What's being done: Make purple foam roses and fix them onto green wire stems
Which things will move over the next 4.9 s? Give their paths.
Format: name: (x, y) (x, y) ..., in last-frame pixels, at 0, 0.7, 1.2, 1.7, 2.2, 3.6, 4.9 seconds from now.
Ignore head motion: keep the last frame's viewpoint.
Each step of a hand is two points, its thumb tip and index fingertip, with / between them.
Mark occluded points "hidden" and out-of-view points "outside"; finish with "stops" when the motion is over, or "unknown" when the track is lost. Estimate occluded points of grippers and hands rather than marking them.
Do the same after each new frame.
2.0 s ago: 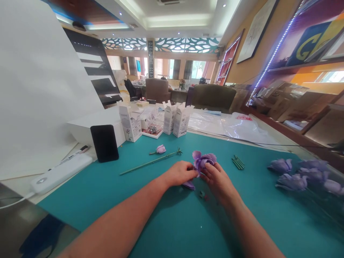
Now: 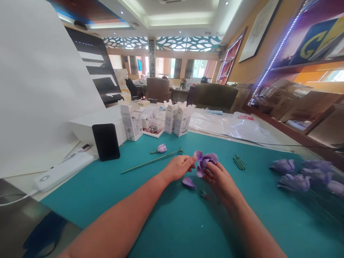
purple rose head: (206, 163) (198, 164) (188, 154) stops
purple petal: (189, 182) (189, 182) (186, 182) (191, 181) (194, 183) (195, 176) (202, 166)
left hand: (197, 159)/(194, 171) (202, 163)/(200, 163) (190, 149)/(189, 152) (191, 151)/(187, 150) (192, 154)/(186, 147) (195, 156)/(187, 149) (191, 151)/(190, 151)
right hand: (206, 162)/(205, 161) (204, 163)/(201, 161) (188, 180)/(188, 179) (193, 180)/(188, 179) (198, 181)/(191, 172) (197, 175)/(192, 162) (203, 165)/(206, 171)

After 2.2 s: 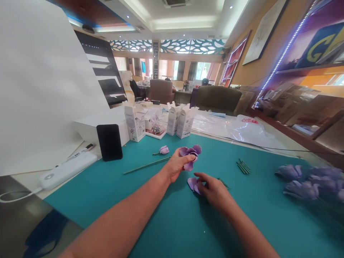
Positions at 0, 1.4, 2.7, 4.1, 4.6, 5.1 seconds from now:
purple petal: (197, 186) (199, 179) (205, 170) (200, 170) stops
left hand: (196, 156)/(189, 149) (198, 159)/(190, 151) (195, 153)/(193, 154) (194, 153)/(193, 156) (196, 155)/(193, 159) (200, 159)/(196, 156)
right hand: (201, 184)/(193, 174) (200, 178)/(195, 165) (206, 168)/(209, 174) (202, 169)/(206, 179) stops

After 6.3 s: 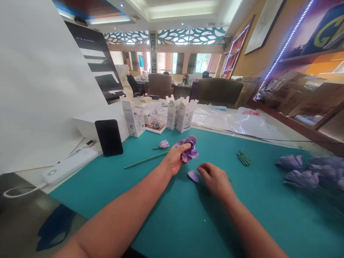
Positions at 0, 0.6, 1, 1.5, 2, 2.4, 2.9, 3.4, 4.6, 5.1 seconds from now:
purple rose head: (189, 149) (193, 152) (194, 153) (194, 153) (194, 153) (194, 153) (195, 153) (196, 155) (200, 163) (195, 154)
purple petal: (193, 176) (210, 162) (214, 160) (211, 159) (207, 160) (207, 160) (207, 159) (207, 160) hidden hidden
left hand: (192, 145)/(190, 147) (194, 148)/(195, 149) (197, 151)/(197, 149) (197, 151)/(198, 147) (197, 151)/(197, 147) (197, 151)/(198, 148) (199, 153)/(198, 148) (199, 155)/(197, 147) (205, 165)/(202, 155) (195, 146)/(197, 149)
right hand: (198, 167)/(198, 171) (208, 164)/(205, 158) (213, 158)/(212, 162) (211, 158)/(214, 164) (208, 158)/(212, 166) (209, 158)/(213, 166) (208, 158)/(213, 167) (207, 159)/(211, 167) (210, 158)/(208, 156) (214, 157)/(213, 153)

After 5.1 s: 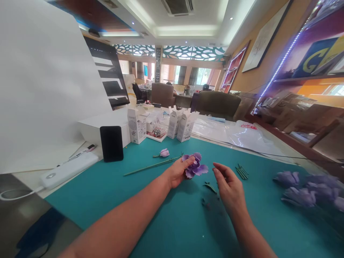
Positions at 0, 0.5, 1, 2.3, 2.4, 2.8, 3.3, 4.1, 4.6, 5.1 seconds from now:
purple rose head: (195, 165) (196, 165) (197, 165) (200, 164) (203, 170) (209, 174) (216, 172) (212, 175) (208, 175) (207, 173)
long green rose stem: (155, 165) (155, 165) (155, 165) (155, 165) (155, 165) (155, 165) (155, 166) (158, 171) (155, 168) (154, 167)
left hand: (196, 158)/(198, 160) (192, 155)/(197, 160) (200, 162)/(201, 160) (204, 170)/(201, 157) (212, 185)/(208, 162) (187, 152)/(189, 147) (180, 158)/(179, 158) (193, 167)/(188, 173) (192, 171)/(186, 175) (190, 172)/(185, 177)
right hand: (214, 170)/(213, 165) (201, 178)/(201, 168) (196, 178)/(196, 181) (216, 167)/(200, 168) (221, 167)/(200, 168) (222, 165)/(207, 168) (227, 164)/(219, 165) (217, 167)/(212, 167) (211, 169)/(206, 163) (210, 169)/(206, 162)

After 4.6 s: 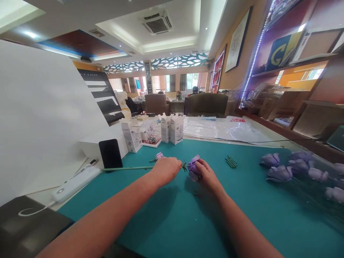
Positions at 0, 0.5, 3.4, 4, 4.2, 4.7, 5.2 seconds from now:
purple rose head: (195, 168) (195, 167) hidden (190, 175) (189, 177) (186, 173) (195, 165)
long green rose stem: (147, 168) (146, 168) (153, 177) (158, 176) (157, 176) (149, 173) (151, 177)
left hand: (180, 166)/(176, 171) (179, 167)/(176, 173) (184, 166)/(183, 172) (179, 165)/(181, 171) (177, 165)/(179, 170) (174, 158)/(175, 163) (180, 165)/(179, 171)

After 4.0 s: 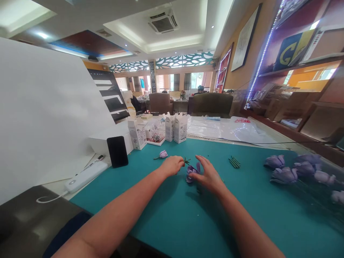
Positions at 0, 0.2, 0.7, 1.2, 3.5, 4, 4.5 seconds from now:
purple rose head: (193, 173) (191, 175) (189, 171) (198, 163) (202, 156) (201, 157) (200, 158)
long green rose stem: (162, 172) (161, 172) (154, 170) (155, 173) (161, 171) stops
left hand: (183, 163)/(184, 168) (180, 163)/(182, 168) (178, 156)/(178, 161) (184, 163)/(183, 169) (187, 162)/(186, 166) stops
right hand: (192, 173)/(194, 157) (195, 183)/(186, 163) (192, 175)/(187, 166) (200, 157)/(197, 158) (199, 157)/(206, 149) unknown

